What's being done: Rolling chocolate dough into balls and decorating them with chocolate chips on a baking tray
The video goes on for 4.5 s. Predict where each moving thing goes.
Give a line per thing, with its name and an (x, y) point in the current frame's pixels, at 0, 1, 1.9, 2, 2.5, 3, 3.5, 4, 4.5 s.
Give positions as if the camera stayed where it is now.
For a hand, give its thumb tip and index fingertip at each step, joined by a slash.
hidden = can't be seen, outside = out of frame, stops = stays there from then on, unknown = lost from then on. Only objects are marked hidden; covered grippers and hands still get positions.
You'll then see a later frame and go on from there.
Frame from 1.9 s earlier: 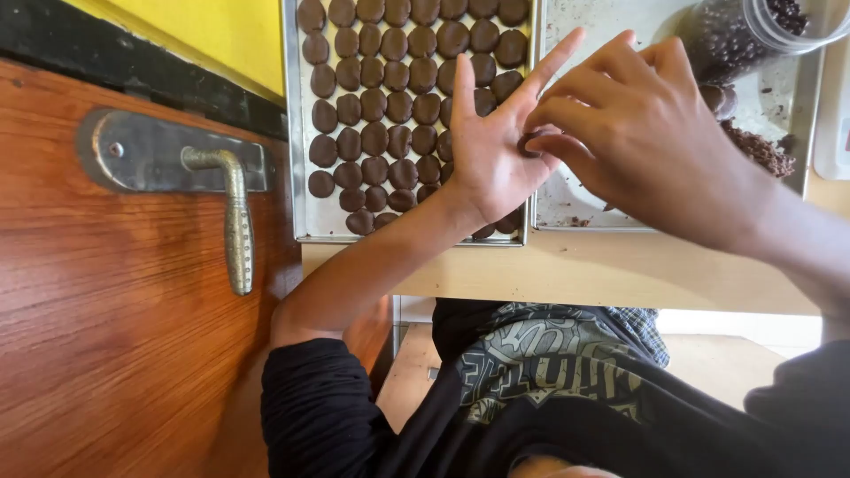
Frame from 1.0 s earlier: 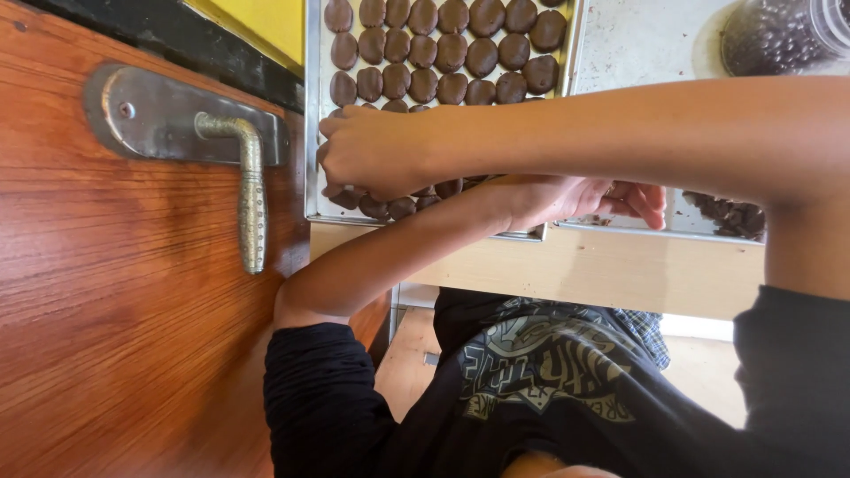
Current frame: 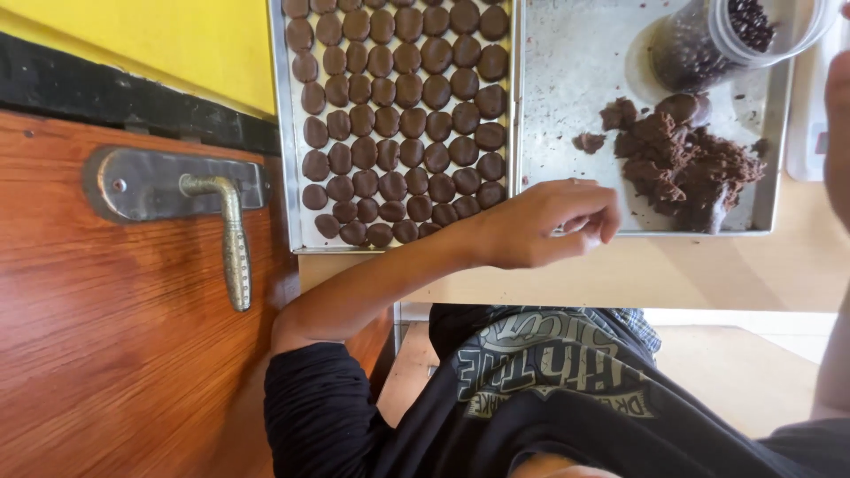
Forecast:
left hand: (586, 242)/(597, 246) (577, 271)/(583, 256) (558, 253)/(568, 231) (549, 253)/(561, 229) (551, 229)/(558, 201) (557, 229)/(557, 205) (505, 270)/(513, 238) (472, 253)/(474, 234) (463, 254)/(468, 236)
right hand: outside/(826, 109) (746, 223)/(778, 196) (792, 290)/(844, 237) (789, 291)/(845, 236) (795, 271)/(847, 226) (799, 273)/(848, 236) outside (763, 39)/(754, 37) (792, 9)/(819, 3)

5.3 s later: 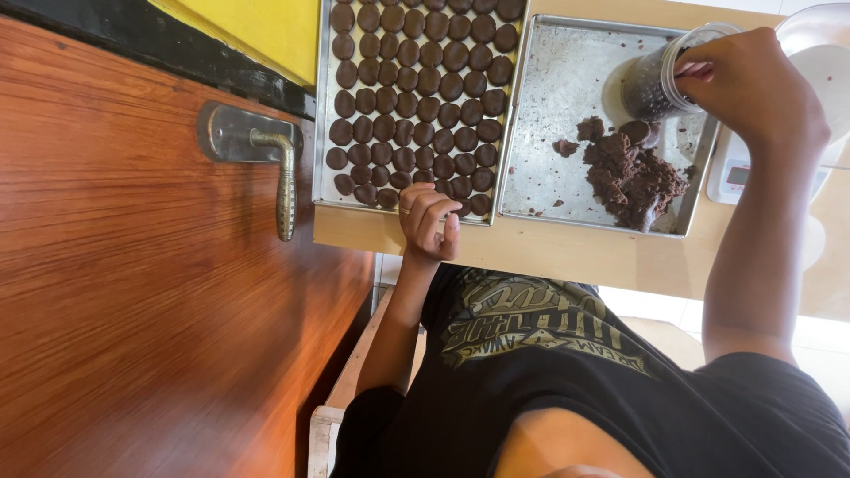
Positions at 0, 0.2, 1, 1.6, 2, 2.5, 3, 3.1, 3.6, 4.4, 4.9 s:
pinch of chocolate chips: hidden (678, 74) (578, 29) (474, 26) (480, 27) (480, 26) (502, 24) (501, 30) (499, 33) hidden hidden
right hand: (701, 82)/(679, 88) (689, 82)/(680, 80) (578, 30)/(581, 28) (499, 25)/(474, 23) (514, 30)/(495, 35) (499, 23)/(485, 16) (504, 19)/(503, 25) (504, 26)/(500, 32) (521, 31)/(494, 28) (713, 53)/(698, 44) (703, 87)/(719, 66)

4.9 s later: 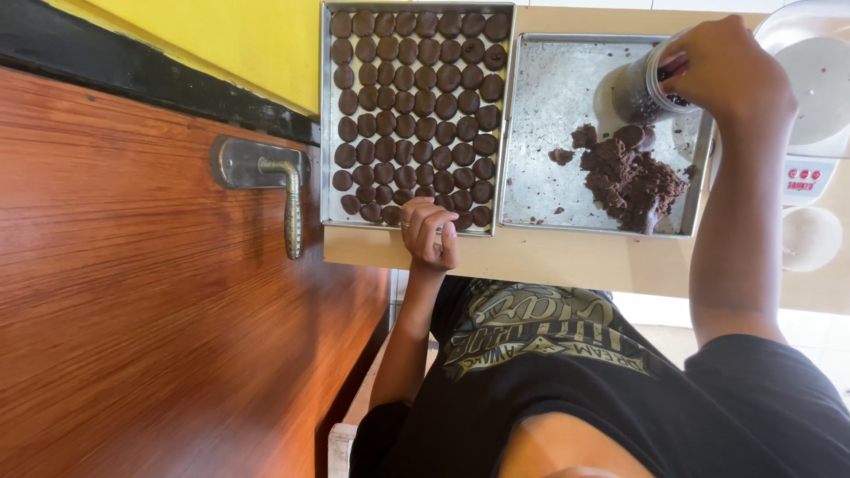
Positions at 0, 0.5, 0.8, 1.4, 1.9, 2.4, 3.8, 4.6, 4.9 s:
pinch of chocolate chips: hidden hidden hidden (659, 68) (661, 36) (484, 79) (482, 80) (467, 76) (467, 78)
right hand: (690, 86)/(702, 65) (681, 80)/(665, 85) (676, 78)/(661, 82) (671, 72)/(661, 70) (665, 45)/(661, 41) (490, 78)/(484, 79) (489, 73)/(483, 80) (467, 67)/(476, 71) (471, 71)/(471, 73)

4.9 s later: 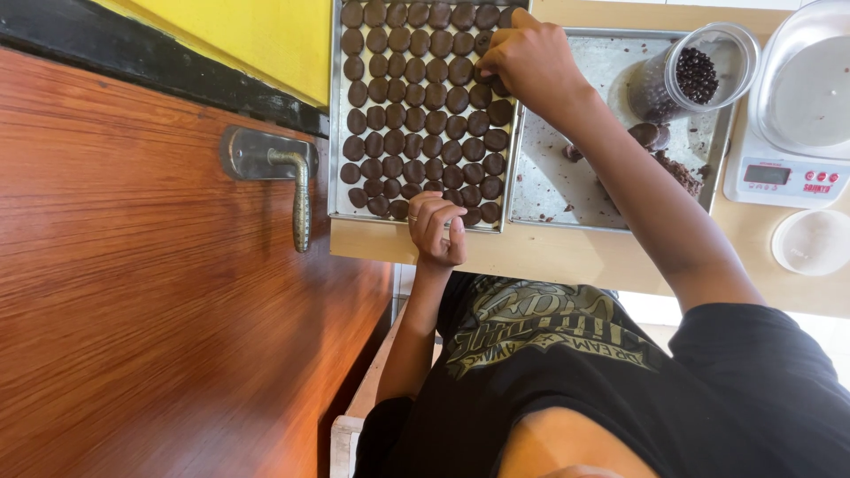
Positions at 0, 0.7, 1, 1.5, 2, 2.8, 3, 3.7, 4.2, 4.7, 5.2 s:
pinch of chocolate chips: hidden hidden hidden hidden hidden (677, 71) (678, 56) (478, 93) (478, 97) (478, 92) (497, 112)
right hand: (485, 65)/(485, 67) (521, 54)/(485, 51) (642, 60)/(620, 35) (702, 81)/(678, 81) (696, 78)/(679, 85) (703, 73)/(680, 76) (689, 50)/(675, 52) (482, 91)/(475, 94) (489, 97)/(477, 101) (488, 91)/(476, 93) (507, 109)/(495, 118)

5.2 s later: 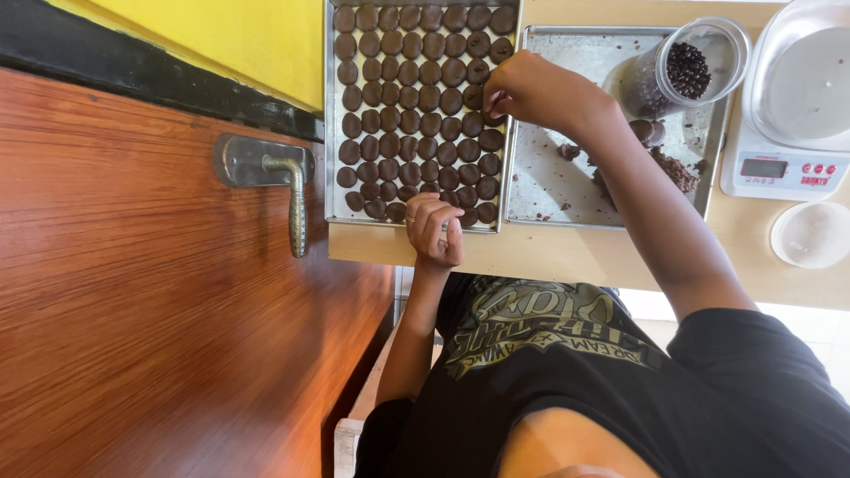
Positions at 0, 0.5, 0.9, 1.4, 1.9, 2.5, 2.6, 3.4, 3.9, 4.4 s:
pinch of chocolate chips: hidden hidden hidden hidden hidden hidden (668, 70) (559, 36) (499, 17) (500, 16)
right hand: (502, 108)/(489, 118) (518, 104)/(491, 117) (530, 95)/(483, 104) (735, 62)/(709, 56) (707, 87)/(715, 62) (701, 68)/(667, 69) (692, 70)/(669, 72) unknown

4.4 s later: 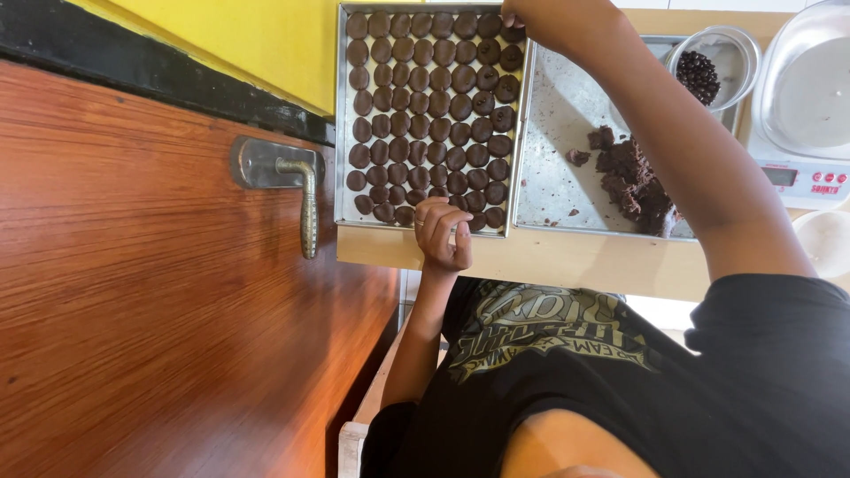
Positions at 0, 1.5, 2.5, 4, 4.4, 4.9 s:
pinch of chocolate chips: (510, 24) (485, 28) hidden (482, 27) (502, 94) (479, 126)
right hand: (531, 30)/(513, 16) (518, 24)/(485, 20) unknown

